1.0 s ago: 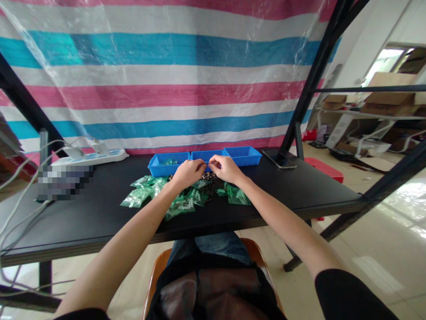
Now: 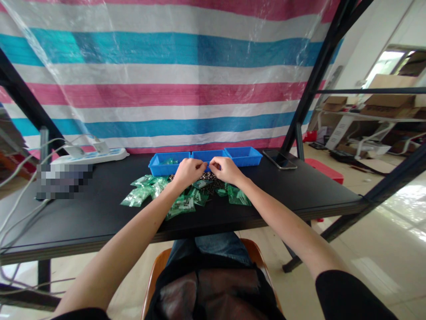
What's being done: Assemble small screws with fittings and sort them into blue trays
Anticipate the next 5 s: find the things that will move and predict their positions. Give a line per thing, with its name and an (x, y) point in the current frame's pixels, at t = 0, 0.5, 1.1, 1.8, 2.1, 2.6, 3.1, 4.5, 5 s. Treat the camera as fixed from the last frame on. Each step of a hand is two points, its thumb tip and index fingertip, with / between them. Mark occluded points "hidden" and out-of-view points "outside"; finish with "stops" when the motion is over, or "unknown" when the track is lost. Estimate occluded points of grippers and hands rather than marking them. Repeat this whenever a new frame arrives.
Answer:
left hand: (206, 162)/(201, 174) (206, 163)/(208, 162) (204, 160)/(207, 165) (204, 162)/(205, 168) (203, 163)/(204, 169) (202, 160)/(204, 167) (203, 162)/(205, 168) (200, 175)/(203, 175) (201, 176)/(203, 178)
right hand: (210, 166)/(211, 170) (211, 165)/(211, 168) (211, 164)/(211, 169) (210, 164)/(211, 170) (209, 164)/(209, 169) (209, 164)/(209, 165) (214, 159)/(212, 161) (211, 165)/(210, 167) (210, 176)/(209, 178)

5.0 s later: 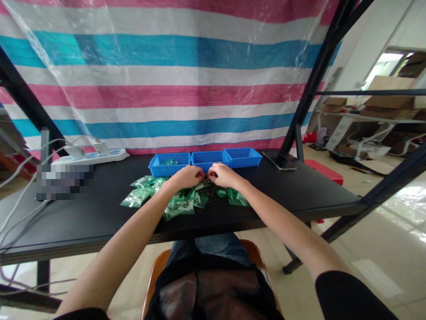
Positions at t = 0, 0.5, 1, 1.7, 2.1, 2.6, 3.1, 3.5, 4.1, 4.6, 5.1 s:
small dark metal screw: hidden hidden hidden hidden hidden hidden (207, 172) (208, 169) (208, 169) (209, 166) (208, 162)
left hand: (200, 176)/(203, 178) (198, 180)/(203, 180) (196, 179)/(202, 180) (200, 183)/(205, 184) (199, 179)/(202, 180) (201, 171)/(203, 171) (201, 173)/(203, 171) (202, 172)/(206, 169) (203, 174)/(206, 174) (213, 181)/(209, 178) (217, 180)/(214, 177)
right hand: (210, 176)/(209, 178) (210, 177)/(207, 178) (209, 177)/(206, 178) (209, 176)/(209, 179) (209, 176)/(209, 178) (205, 175)/(207, 177) (208, 174)/(209, 178) (209, 171)/(208, 175) (210, 169)/(208, 174) (211, 166)/(213, 173) (210, 164)/(208, 169)

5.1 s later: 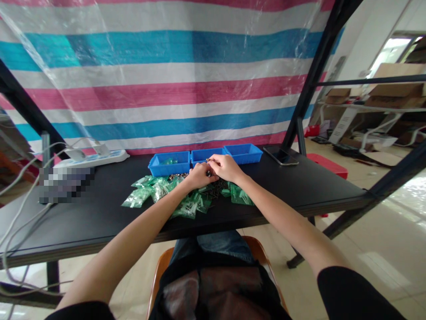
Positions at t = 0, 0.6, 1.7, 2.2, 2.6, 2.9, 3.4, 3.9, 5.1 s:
small dark metal screw: (207, 160) (208, 156) (212, 152) (212, 152) (214, 150) (218, 147) (215, 148) (214, 149) hidden
left hand: (217, 178)/(215, 175) (208, 166)/(207, 167) (210, 165)/(209, 165) (211, 164)/(210, 161) (210, 164)/(209, 161) (209, 163)/(209, 161) (209, 163)/(208, 161) (209, 162)/(209, 160) (204, 169)/(209, 170)
right hand: (209, 161)/(208, 167) (209, 158)/(206, 159) (211, 154)/(209, 157) (210, 154)/(209, 157) (212, 151)/(211, 155) (215, 148)/(214, 153) (213, 151)/(212, 154) (211, 151)/(211, 156) unknown

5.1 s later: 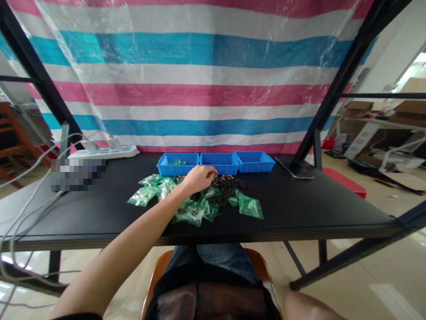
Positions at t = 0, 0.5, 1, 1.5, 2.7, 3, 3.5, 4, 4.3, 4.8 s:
left hand: (213, 173)/(218, 174) (214, 174)/(220, 176) (216, 173)/(222, 175) (215, 168)/(218, 161) (215, 168)/(218, 166) (213, 169)/(216, 169) (215, 168)/(220, 167) (215, 167)/(219, 167) (217, 168)/(219, 165) (215, 167)/(216, 168)

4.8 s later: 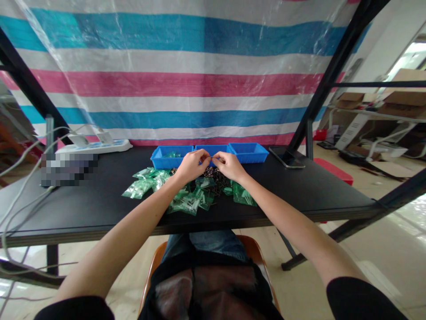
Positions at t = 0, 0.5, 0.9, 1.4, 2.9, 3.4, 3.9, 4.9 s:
left hand: (210, 159)/(210, 160) (210, 162)/(211, 161) (210, 162)/(211, 162) (210, 160)/(211, 160) (211, 171)/(213, 171) (213, 173)/(214, 173) (209, 175)/(212, 175) (210, 171)/(210, 171)

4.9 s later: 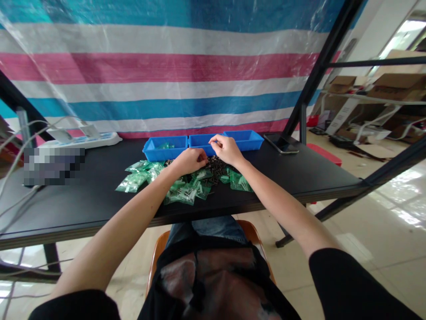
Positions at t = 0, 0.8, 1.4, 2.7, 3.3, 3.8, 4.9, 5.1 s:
left hand: (205, 160)/(205, 161) (202, 149)/(202, 149) (201, 150)/(202, 149) (203, 148)/(203, 149) (203, 150)/(204, 148) (203, 147)/(203, 150) (203, 147)/(204, 150) (203, 148)/(204, 146)
right hand: (212, 143)/(209, 146) (206, 151)/(205, 153) (206, 148)/(205, 149) stops

